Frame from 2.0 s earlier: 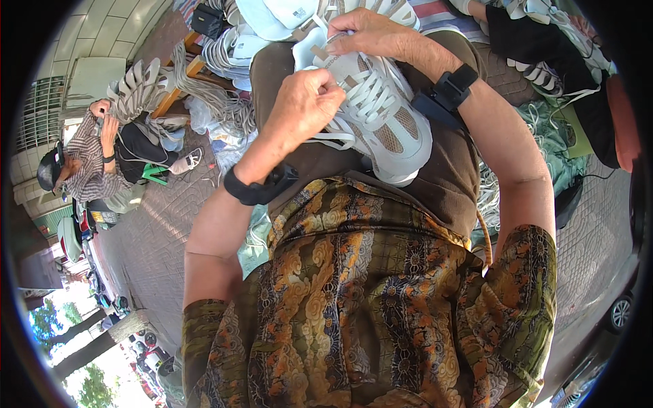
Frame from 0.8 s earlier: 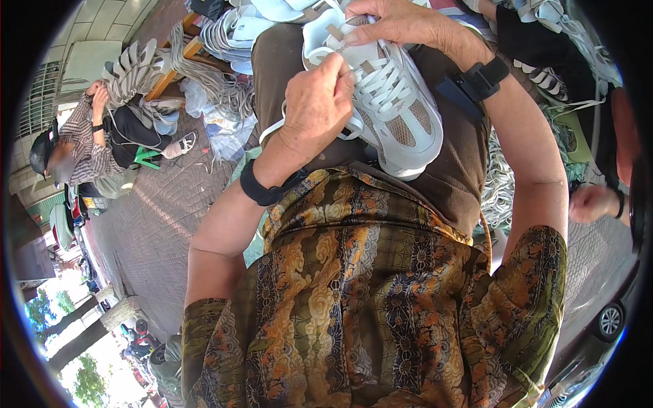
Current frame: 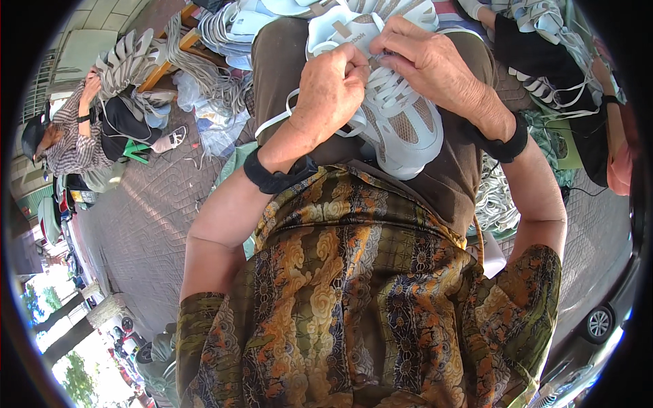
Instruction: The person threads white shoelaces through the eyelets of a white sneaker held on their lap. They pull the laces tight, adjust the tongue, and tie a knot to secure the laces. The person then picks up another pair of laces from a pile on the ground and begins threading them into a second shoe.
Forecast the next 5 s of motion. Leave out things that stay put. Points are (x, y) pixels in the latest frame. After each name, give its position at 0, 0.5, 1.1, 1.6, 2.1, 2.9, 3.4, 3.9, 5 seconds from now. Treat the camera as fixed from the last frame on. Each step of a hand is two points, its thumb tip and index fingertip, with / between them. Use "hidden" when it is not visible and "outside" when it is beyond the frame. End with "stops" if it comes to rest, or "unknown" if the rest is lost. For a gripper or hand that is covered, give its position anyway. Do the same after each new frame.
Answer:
white shoelace: (386, 86) (382, 81) (397, 71) (383, 77) (382, 73) (389, 75) (387, 74) (385, 74) (391, 78)
left hand: (362, 68)/(363, 69) (346, 76)/(350, 69) (365, 73)/(367, 57) (323, 104)/(318, 92) (286, 110)/(283, 115) (239, 138)/(236, 137) (207, 184)/(209, 183) (216, 189)/(216, 190) (223, 163)/(223, 158)
right hand: (387, 58)/(381, 48) (414, 52)/(404, 41) (592, 115)/(594, 114) (428, 80)/(420, 63) (493, 39)/(484, 33) (553, 90)/(553, 92) (573, 164)/(571, 160) (516, 86)/(512, 72) (405, 40)/(410, 43)

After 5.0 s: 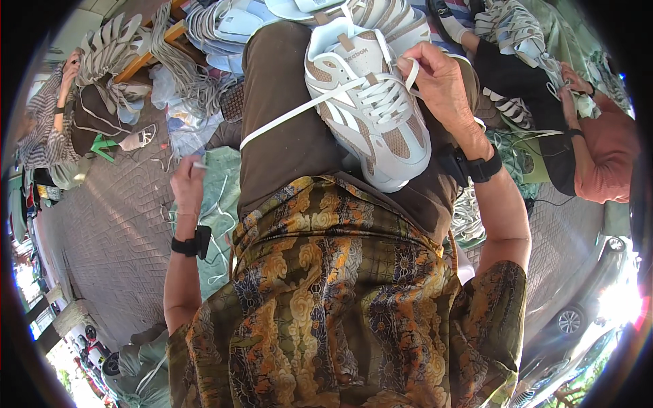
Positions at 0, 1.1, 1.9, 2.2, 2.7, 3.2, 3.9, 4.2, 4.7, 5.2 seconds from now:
white and tan sneaker upper: (369, 104) (374, 108) (375, 102) (376, 103) (374, 108) (377, 123) (374, 116) (374, 113) (370, 108) (373, 94)
white shoelace: (380, 96) (379, 98) (383, 97) (381, 98) (382, 103) (380, 108) (367, 105) (365, 104) (366, 98) (381, 98)
left hand: (197, 166)/(198, 161) (339, 89)/(350, 77) (342, 77)/(344, 65) (347, 91)/(348, 68) (350, 101)/(350, 85) (360, 86)/(339, 82) (336, 93)/(332, 93) (342, 94)/(337, 96) (344, 71)/(345, 73) (403, 281)/(409, 275)

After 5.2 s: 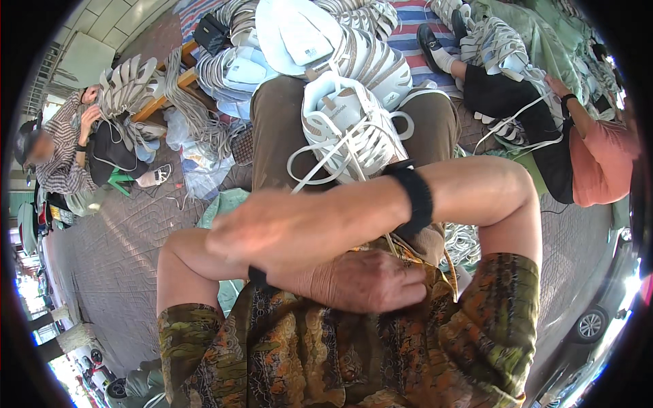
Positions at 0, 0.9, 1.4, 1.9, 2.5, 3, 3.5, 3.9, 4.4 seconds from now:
white and tan sneaker upper: (355, 138) (367, 148) (368, 149) (364, 149) (363, 146) (369, 148) (376, 153) (386, 144) (373, 149)
white shoelace: (361, 141) (369, 136) (374, 131) (367, 131) (362, 133) (365, 140) (375, 152) (378, 135) (377, 133)
left hand: (395, 295)/(399, 288) (361, 118)/(346, 116) (341, 124)/(338, 122) (257, 164)/(255, 168) (195, 178)/(193, 178) (342, 164)/(336, 153) (357, 151)/(352, 146) (345, 149)/(356, 138) (347, 158)/(352, 144)
right hand: (249, 243)/(243, 236) (405, 118)/(404, 115) (435, 83)/(424, 84) (405, 107)/(396, 119) (385, 117)/(384, 112) (380, 128)/(377, 118) (390, 128)/(385, 124) (410, 110)/(408, 111) (531, 55)/(524, 50)

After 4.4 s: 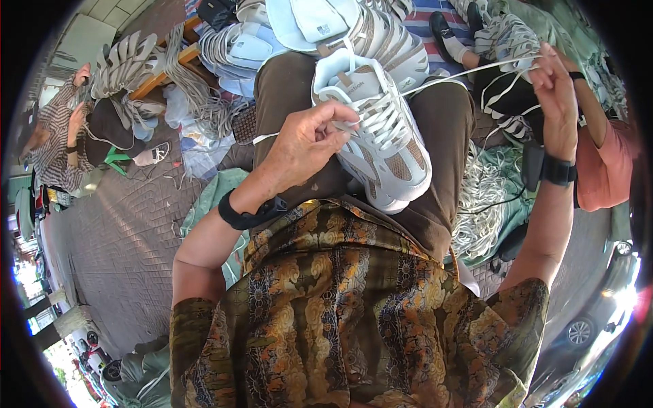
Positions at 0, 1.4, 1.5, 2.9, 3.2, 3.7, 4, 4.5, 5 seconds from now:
left hand: (348, 139)/(354, 124) (353, 99)/(355, 94) (352, 101)/(354, 96) (181, 191)/(180, 190) (207, 162)/(213, 148) (330, 103)/(331, 99) (333, 105)/(337, 99) (335, 95)/(337, 88) (336, 109)/(347, 99)
right hand: (546, 49)/(539, 43) (397, 87)/(391, 77) (399, 86)/(393, 76) (550, 160)/(548, 154) (517, 122)/(513, 112) (396, 73)/(396, 76) (396, 75)/(393, 74) (395, 79)/(392, 74) (395, 81)/(395, 80)

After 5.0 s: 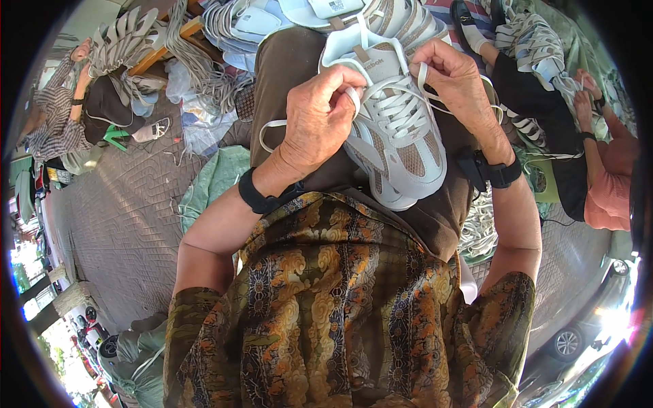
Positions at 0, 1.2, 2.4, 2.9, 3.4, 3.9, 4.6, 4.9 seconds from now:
white and tan sneaker upper: (390, 118) (391, 125) (392, 136) (390, 130) (390, 116) (390, 116) (390, 116) (404, 127)
white shoelace: (398, 106) (398, 110) (396, 124) (397, 119) (393, 112) (397, 137) (393, 103) (398, 98)
left hand: (346, 94)/(359, 84) (370, 90)/(366, 74) (358, 114)/(357, 101) (359, 76)/(362, 83) (424, 257)/(422, 258) (485, 397)/(475, 373) (367, 78)/(363, 73) (358, 79)/(348, 75)
right hand: (415, 70)/(416, 69) (420, 64)/(396, 47) (418, 75)/(411, 75) (397, 70)/(399, 68) (291, 185)/(286, 187) (419, 82)/(413, 62) (450, 85)/(449, 84) (467, 58)/(452, 57)

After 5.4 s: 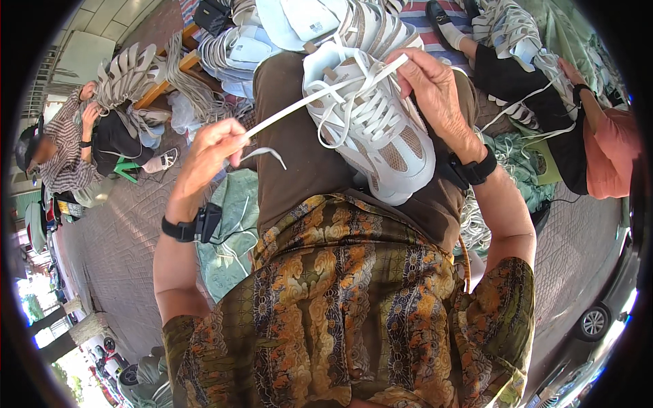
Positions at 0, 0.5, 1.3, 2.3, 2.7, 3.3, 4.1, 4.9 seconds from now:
white and tan sneaker upper: (369, 122) (371, 121) (377, 123) (382, 116) (381, 116) (378, 116) (377, 119) (369, 121)
white shoelace: (367, 102) (369, 103) (375, 109) (382, 97) (381, 96) (378, 97) (377, 99) (374, 103)
left hand: (245, 137)/(244, 145) (257, 130)/(258, 122) (336, 109)/(332, 108) (337, 87)/(346, 79) (348, 102)/(354, 93) (330, 92)/(337, 80) (347, 76)/(339, 75) (339, 82)/(331, 89)
right hand: (401, 59)/(386, 64) (408, 75)/(401, 67) (372, 76)/(378, 70) (402, 51)/(407, 53) (430, 18)/(431, 29) (419, 31)/(419, 23) (392, 71)/(390, 65) (382, 62)/(384, 65)

